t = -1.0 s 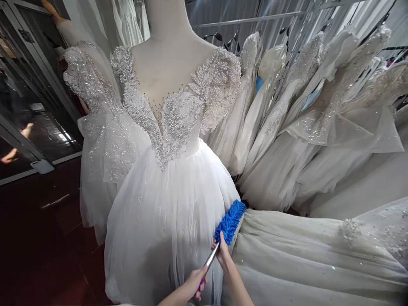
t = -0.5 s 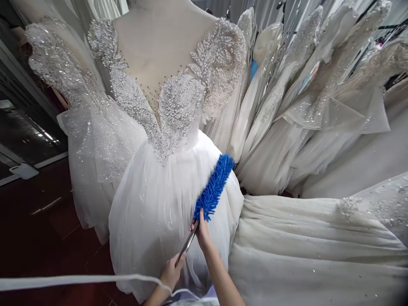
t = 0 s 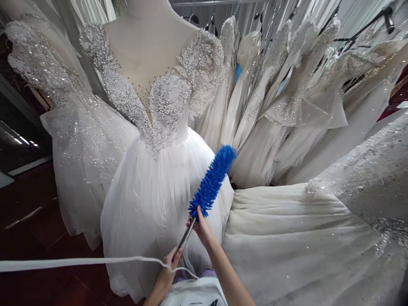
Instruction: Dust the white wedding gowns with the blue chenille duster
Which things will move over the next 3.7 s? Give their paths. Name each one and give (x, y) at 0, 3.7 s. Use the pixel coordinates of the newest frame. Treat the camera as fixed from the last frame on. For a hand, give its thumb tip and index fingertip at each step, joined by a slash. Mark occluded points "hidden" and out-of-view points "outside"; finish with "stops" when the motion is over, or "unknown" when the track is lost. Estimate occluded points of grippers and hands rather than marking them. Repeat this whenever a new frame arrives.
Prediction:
blue chenille duster: (208, 189) (202, 162)
left hand: (181, 249)/(180, 261) (191, 214)/(192, 225)
right hand: (197, 205)/(190, 216) (193, 185)/(194, 189)

